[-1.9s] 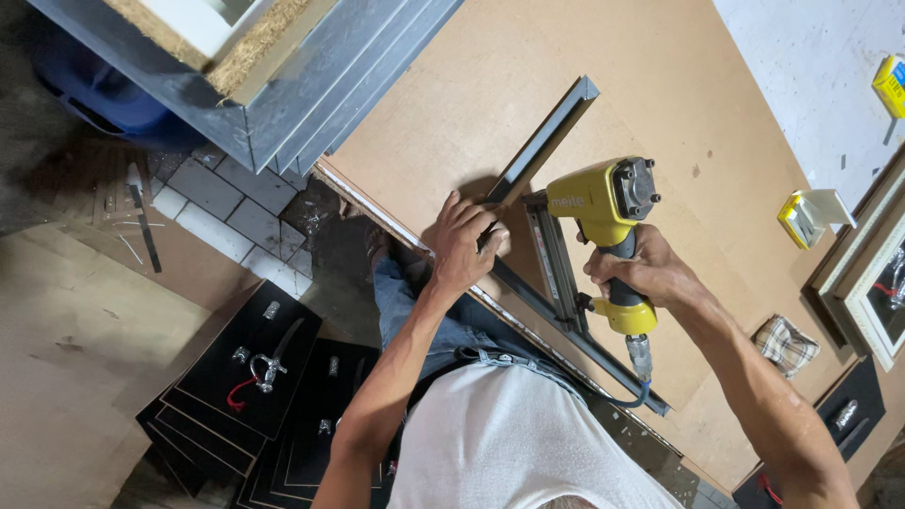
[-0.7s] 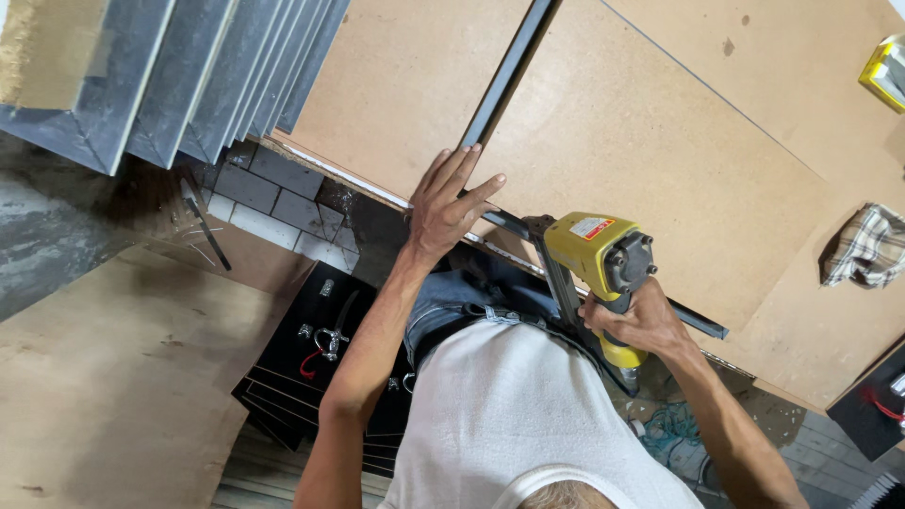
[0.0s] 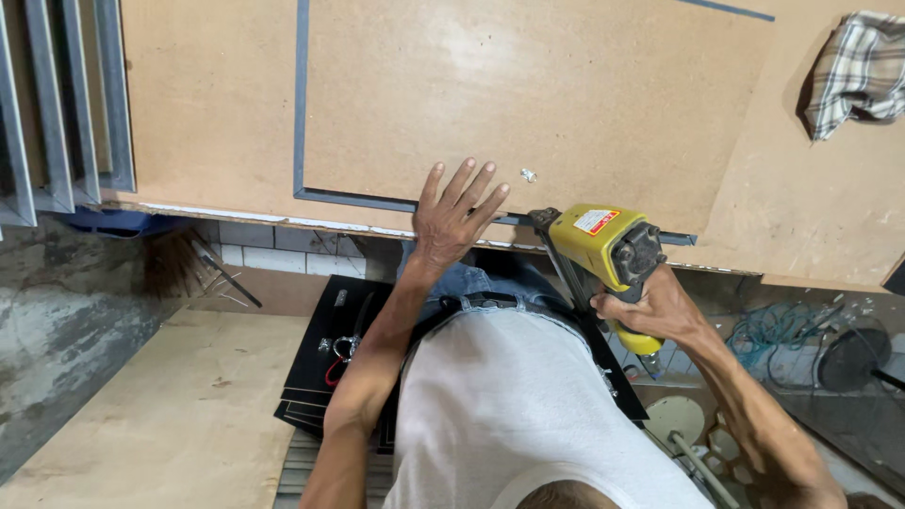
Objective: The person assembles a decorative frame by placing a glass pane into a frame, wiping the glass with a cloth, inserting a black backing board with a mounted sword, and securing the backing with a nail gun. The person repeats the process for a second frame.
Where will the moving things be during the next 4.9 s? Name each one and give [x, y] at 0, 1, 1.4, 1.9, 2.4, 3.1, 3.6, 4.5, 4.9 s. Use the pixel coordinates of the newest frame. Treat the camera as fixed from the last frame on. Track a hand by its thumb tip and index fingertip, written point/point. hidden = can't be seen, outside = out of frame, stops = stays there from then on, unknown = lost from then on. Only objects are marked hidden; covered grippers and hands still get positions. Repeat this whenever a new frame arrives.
yellow pneumatic nail gun: [605, 269] [665, 289] [706, 298] [710, 295] [811, 219] [811, 185] stops
white frame with mounted sword and backing board: [516, 96] [516, 96] [516, 96] [516, 96] [516, 96] [516, 96] [497, 97] [648, 93] [718, 91]
left hand: [503, 213]/[508, 186] [514, 222]/[513, 182] [598, 232]/[624, 206] [603, 230]/[630, 206] [590, 208]/[593, 175] [500, 197]/[519, 190] [456, 171]/[439, 115] outside outside
right hand: [599, 303]/[603, 292] [656, 328]/[656, 313] [684, 334]/[683, 322] [696, 337]/[693, 329] [798, 229]/[786, 207] [730, 212]/[749, 193] [709, 117]/[703, 127] [846, 250]/[839, 247] [754, 300]/[754, 279]

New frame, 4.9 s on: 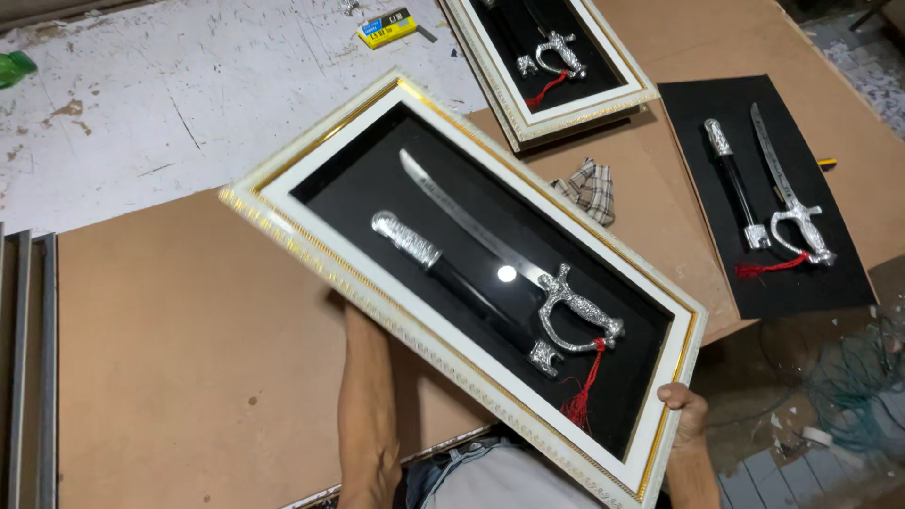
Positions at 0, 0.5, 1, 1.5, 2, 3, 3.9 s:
white frame with mounted sword and backing board: [488, 276] [567, 57] [554, 29] [535, 8] stops
empty white and gold frame with glass pane: hidden hidden hidden hidden outside outside [159, 212]
left hand: [300, 228]/[356, 181] [466, 225]/[494, 209] [420, 334]/[455, 318] [424, 334]/[453, 318] [394, 376]/[421, 353] outside outside
right hand: [668, 395]/[652, 376] [626, 177]/[626, 173] [584, 83]/[589, 80] [590, 110]/[594, 124] [451, 202]/[454, 205] outside [303, 165]/[236, 119]

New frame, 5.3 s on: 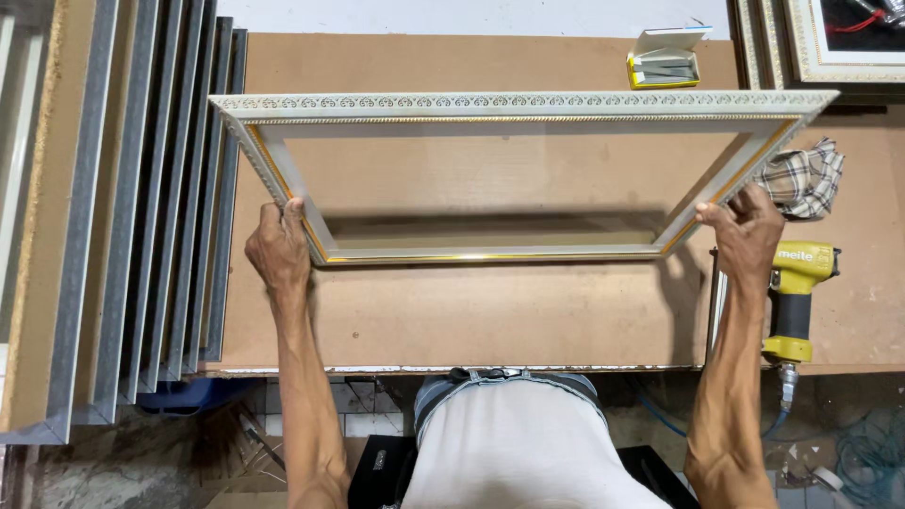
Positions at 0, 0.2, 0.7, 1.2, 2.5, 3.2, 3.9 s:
empty white and gold frame with glass pane: [506, 177] [508, 200] [499, 241] [491, 245] [495, 233] [495, 233] [484, 240]
left hand: [300, 197]/[288, 219] [292, 216]/[284, 231] [334, 229]/[316, 257] [335, 232]/[316, 242] [335, 216]/[320, 204] [313, 210]/[316, 194] [320, 217]/[319, 206]
right hand: [705, 203]/[719, 182] [699, 227]/[718, 207] [669, 258]/[674, 235] [662, 259]/[670, 236] [460, 230]/[478, 175] [326, 232]/[339, 170] [498, 298]/[514, 248]

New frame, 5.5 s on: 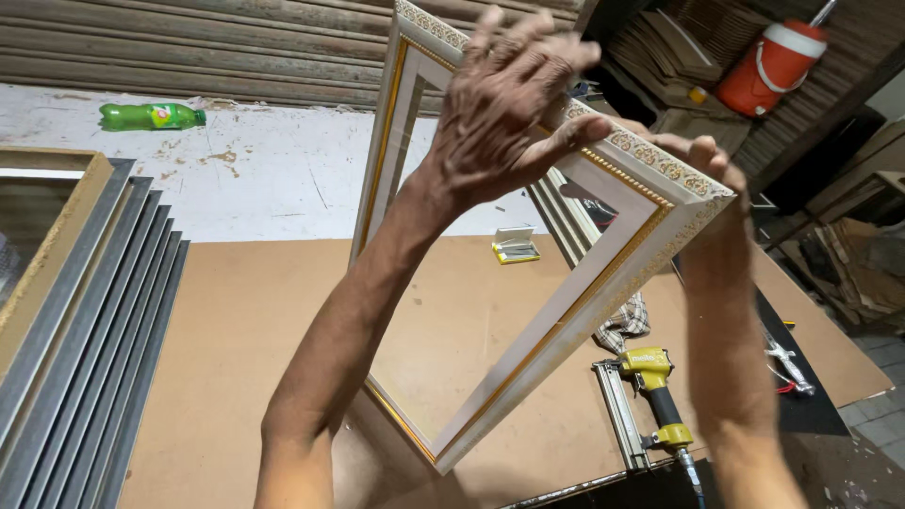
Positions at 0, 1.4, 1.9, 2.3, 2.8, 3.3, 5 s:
empty white and gold frame with glass pane: [495, 240] [476, 246] [513, 360] [485, 362] [470, 351] [476, 352] [455, 324]
right hand: [698, 178]/[632, 125] [585, 276]/[597, 250] [494, 339]/[483, 306] [462, 340]/[447, 310] [459, 358]/[430, 322] unknown

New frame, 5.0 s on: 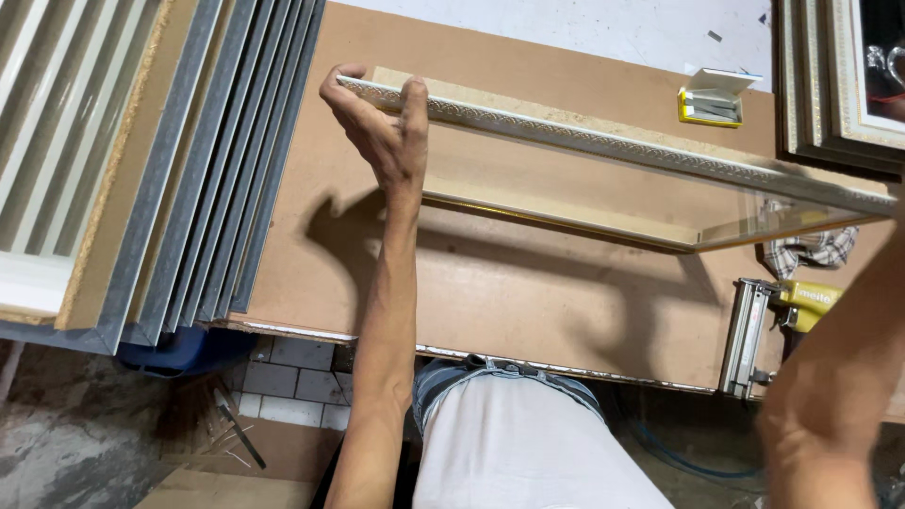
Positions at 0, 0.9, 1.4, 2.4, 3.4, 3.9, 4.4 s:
empty white and gold frame with glass pane: [594, 177] [574, 179] [570, 179] [526, 241] stops
plaid cloth: [806, 249] [806, 249] [806, 249] [806, 249] [750, 251] [658, 233] [491, 185]
left hand: [417, 85]/[358, 72] [424, 93]/[358, 77] [421, 98]/[357, 83] [321, 293]/[309, 281] [346, 245]/[343, 231] [365, 218]/[369, 200] [373, 220]/[376, 204]

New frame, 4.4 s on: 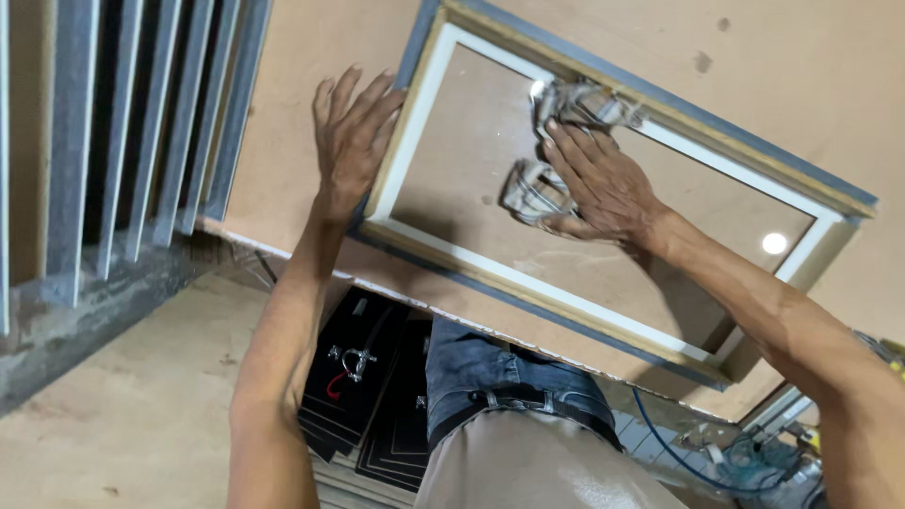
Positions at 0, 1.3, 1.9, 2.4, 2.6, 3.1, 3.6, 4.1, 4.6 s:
plaid cloth: [563, 144] [469, 118] [624, 292] [694, 255] [557, 181] [557, 214] [677, 299] [597, 237] [894, 322]
left hand: [393, 116]/[399, 95] [379, 118]/[392, 92] [363, 116]/[372, 95] [364, 123]/[369, 104] [365, 122]/[371, 105] [365, 117]/[374, 96] [368, 117]/[377, 94] [372, 112]/[381, 86] [379, 112]/[384, 87]
right hand: [546, 222]/[550, 145] [439, 177]/[477, 104] [571, 267]/[643, 284] [626, 287]/[694, 221] [525, 252]/[555, 167] [488, 233]/[573, 210] [623, 276]/[712, 277] [613, 257]/[608, 219] [887, 318]/outside

